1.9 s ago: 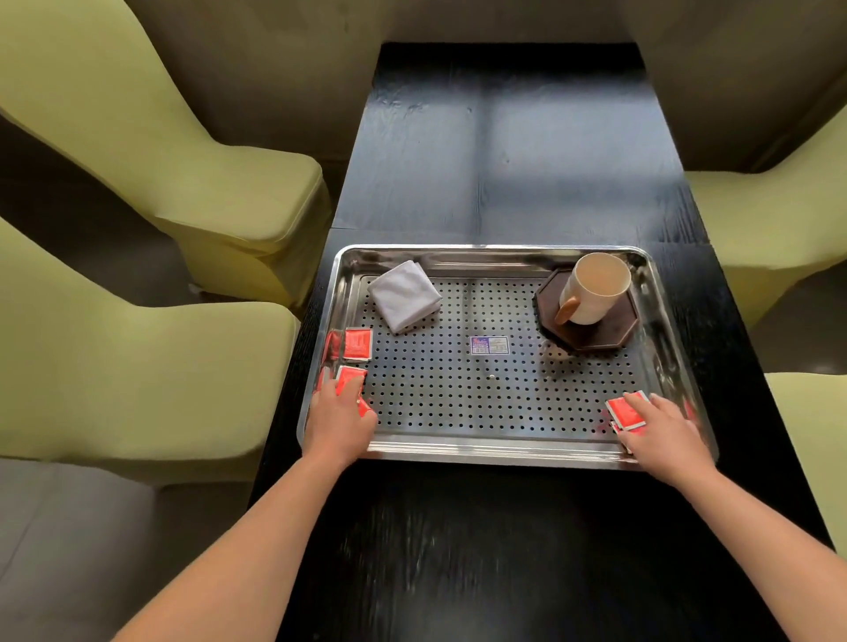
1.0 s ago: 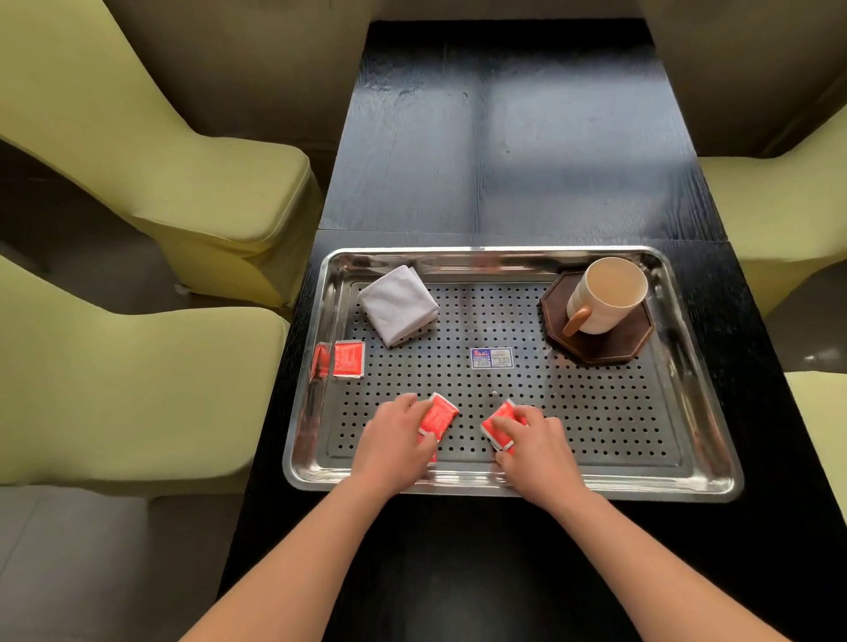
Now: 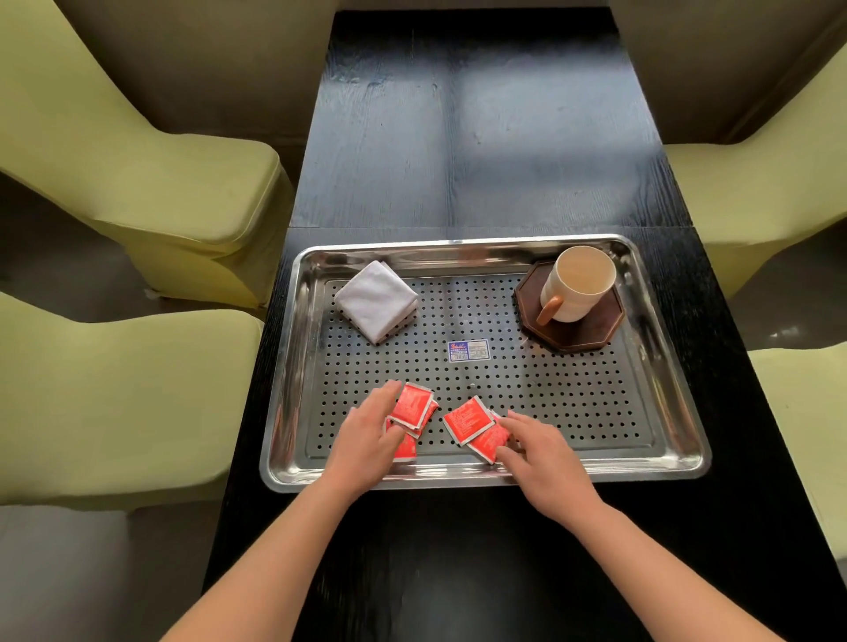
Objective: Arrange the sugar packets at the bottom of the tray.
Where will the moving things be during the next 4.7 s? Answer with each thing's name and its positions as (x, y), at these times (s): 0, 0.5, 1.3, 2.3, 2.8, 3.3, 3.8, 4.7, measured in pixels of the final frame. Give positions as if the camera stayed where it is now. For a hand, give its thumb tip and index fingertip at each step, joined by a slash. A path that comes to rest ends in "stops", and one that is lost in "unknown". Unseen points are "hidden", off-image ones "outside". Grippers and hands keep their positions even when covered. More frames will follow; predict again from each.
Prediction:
perforated steel tray: (478, 357) (478, 359) (478, 400) (480, 448) stops
folded white napkin: (377, 300) (377, 300) (377, 300) (377, 300) (377, 300) (377, 300) (377, 300) (360, 373)
red sugar packet: (410, 405) (412, 408) (412, 408) (412, 408) (415, 501) (423, 508) (432, 512) (426, 506)
red sugar packet: (423, 417) (423, 417) (423, 417) (423, 417) (430, 491) (438, 499) (448, 503) (449, 497)
red sugar packet: (404, 446) (404, 446) (404, 446) (404, 446) (417, 526) (431, 550) (435, 555) (427, 555)
red sugar packet: (467, 420) (467, 420) (467, 420) (467, 420) (462, 507) (458, 512) (462, 519) (462, 522)
red sugar packet: (490, 442) (504, 515) (504, 515) (504, 515) (484, 592) (467, 579) (461, 569) (470, 548)
left hand: (395, 424)/(397, 385) (392, 467)/(389, 461) (387, 521)/(386, 513) (386, 585)/(378, 568) (414, 541)/(410, 503) (422, 532)/(420, 496) (417, 536)/(416, 505) (382, 490)/(346, 473)
right hand: (498, 447)/(493, 418) (511, 481)/(506, 464) (515, 535)/(511, 513) (513, 587)/(514, 561) (470, 529)/(482, 497) (463, 515)/(469, 494) (473, 524)/(472, 500) (390, 371)/(405, 368)

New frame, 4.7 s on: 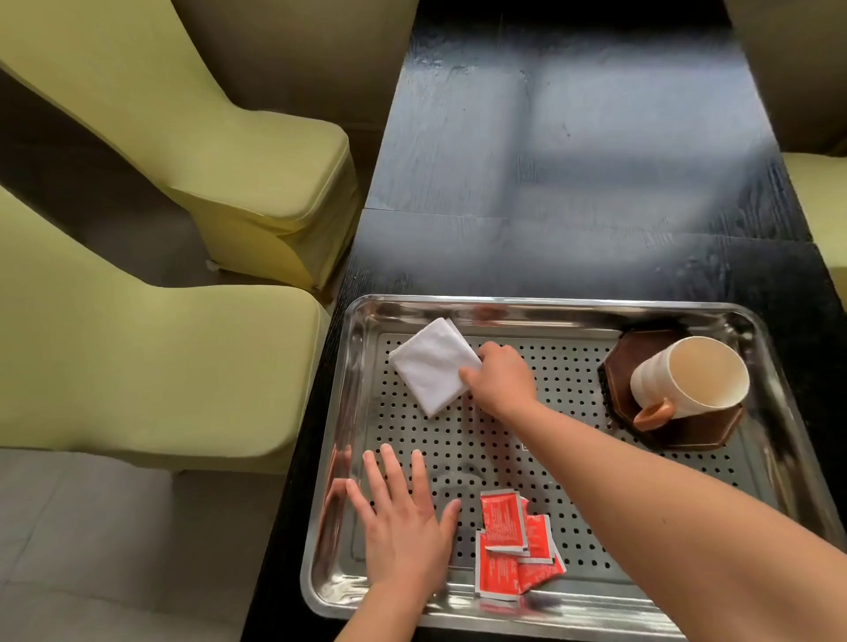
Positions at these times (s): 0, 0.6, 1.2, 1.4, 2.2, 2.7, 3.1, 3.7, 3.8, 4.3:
folded white napkin: (434, 365) (402, 353) (397, 354) (394, 353) (397, 354) stops
left hand: (454, 492)/(410, 467) (455, 496)/(410, 466) (454, 498)/(410, 468) (454, 497)/(411, 469) (453, 499)/(410, 471) (453, 492)/(412, 447) (436, 490)/(405, 444) (665, 420)/(614, 381) (657, 408)/(621, 384) (671, 403)/(637, 376)
right hand: (465, 366)/(480, 365) (426, 364)/(439, 372) (408, 367)/(407, 327) (395, 362)/(399, 319) (396, 379)/(402, 336) (507, 451)/(508, 424) (724, 465)/(726, 452) (737, 422)/(752, 418) (733, 424)/(749, 417) (720, 435)/(725, 431)

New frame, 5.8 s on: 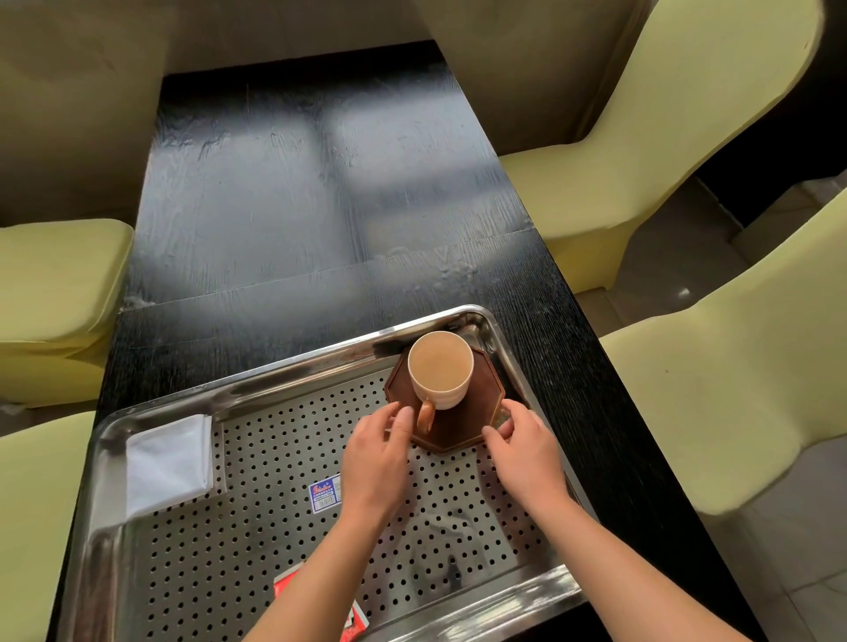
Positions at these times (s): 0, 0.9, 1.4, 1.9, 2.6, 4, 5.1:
red sugar packet: (288, 582) (288, 582) (288, 582) (288, 582) (288, 582) (307, 569) (333, 551)
red sugar packet: (317, 582) (317, 582) (317, 582) (317, 582) (317, 582) hidden (260, 614)
left hand: (408, 409)/(402, 403) (408, 433)/(399, 398) (413, 439)/(402, 401) (407, 443)/(396, 403) (273, 628)/(265, 585) (327, 571)/(287, 571) (246, 617)/(271, 588)
right hand: (483, 421)/(502, 394) (453, 403)/(467, 421) (463, 406)/(476, 427) (451, 408)/(480, 421) (420, 548)/(419, 522) (329, 604)/(330, 581) (339, 565)/(324, 557)

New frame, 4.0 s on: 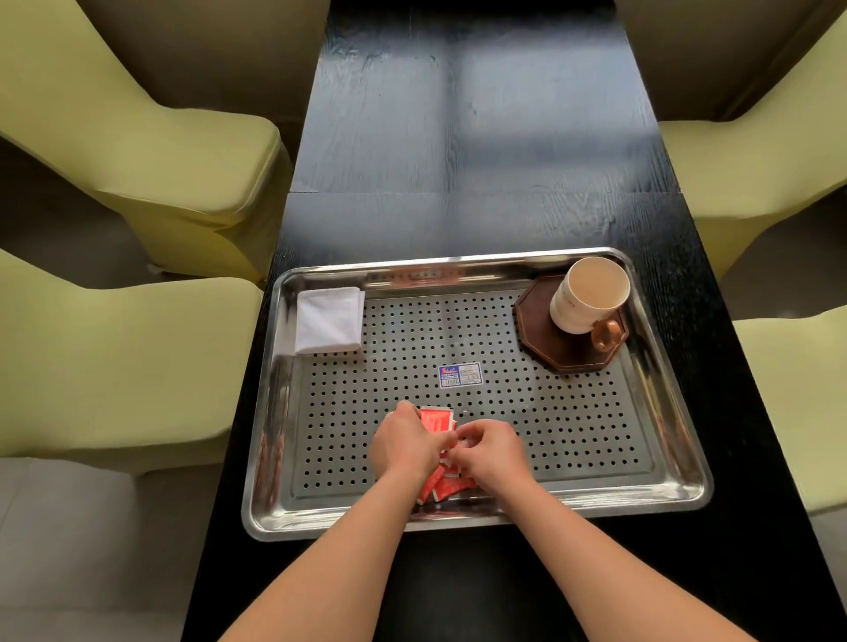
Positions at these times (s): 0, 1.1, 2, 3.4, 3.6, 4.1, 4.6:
red sugar packet: (435, 425) (457, 418) (472, 423) stops
red sugar packet: hidden (406, 440) (384, 458) (372, 458) stops
red sugar packet: (429, 483) (429, 483) (423, 463) (396, 453) stops
red sugar packet: (447, 456) (447, 456) hidden (464, 450) (484, 458) (484, 468) (486, 466)
red sugar packet: (455, 487) (455, 487) (455, 487) (455, 487) (457, 470) (457, 470) (439, 448)
left hand: (455, 429)/(420, 422) (388, 444)/(409, 429) (371, 469)/(391, 453) (419, 460)/(412, 451) (473, 472)/(432, 472) (448, 483)/(435, 474) (428, 455)/(430, 465)
right hand: (451, 454)/(452, 439) (466, 427)/(453, 419) (432, 451)/(439, 454) (476, 443)/(470, 441) (497, 446)/(497, 443) (491, 468)/(488, 453) (489, 463)/(487, 450)

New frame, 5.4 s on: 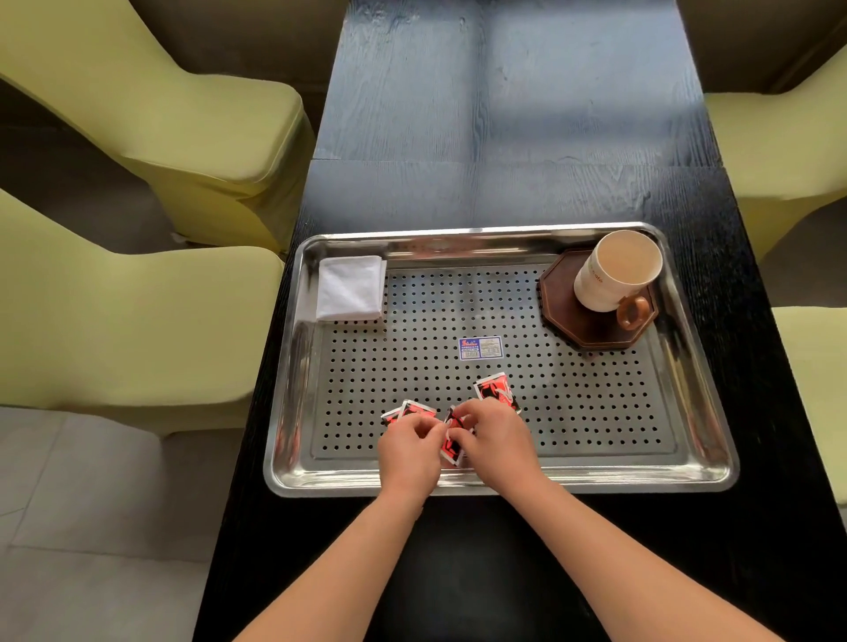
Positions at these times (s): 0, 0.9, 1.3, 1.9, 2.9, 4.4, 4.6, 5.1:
red sugar packet: (496, 392) (496, 392) (496, 392) (496, 392) (496, 392) (494, 441) (475, 443) (470, 443)
red sugar packet: (392, 418) (394, 424) (403, 433) (411, 444) (414, 445) (412, 446) (412, 446) (420, 446)
red sugar packet: (418, 412) (409, 422) (416, 433) (422, 445) stops
red sugar packet: hidden (508, 431) (508, 431) (501, 439) (457, 446) stops
left hand: (442, 424)/(448, 434) (400, 433)/(401, 404) (408, 429)/(407, 398) (419, 438)/(416, 404) (430, 450)/(419, 412) stops
right hand: (447, 423)/(453, 411) (413, 424)/(414, 395) (420, 430)/(418, 397) (490, 432)/(507, 416) (464, 441)/(479, 435) (498, 427)/(507, 413) (457, 440)/(463, 406) (455, 446)/(465, 413)

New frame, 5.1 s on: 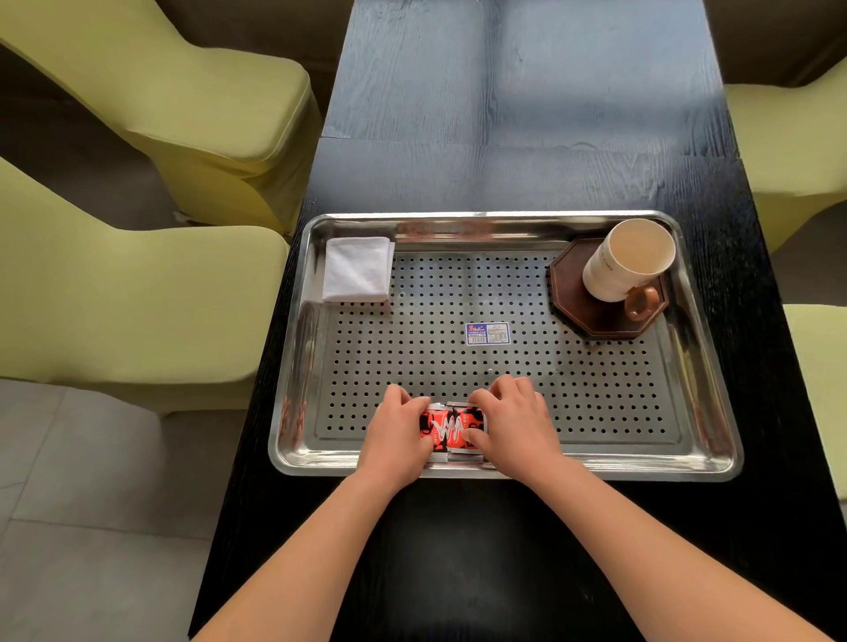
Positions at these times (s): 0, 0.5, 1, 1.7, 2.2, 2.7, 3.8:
red sugar packet: (476, 426) (476, 426) (501, 425) stops
left hand: (430, 432)/(425, 392) (435, 431)/(423, 388) (434, 430)/(430, 387) (425, 428)/(421, 391) (435, 418)/(422, 395) (432, 411)/(420, 396) (421, 416)/(416, 387)
right hand: (460, 429)/(470, 397) (458, 431)/(464, 396) (503, 414)/(510, 402) (506, 423)/(519, 413) (495, 422)/(499, 396) (497, 423)/(501, 395) (507, 426)/(515, 409)

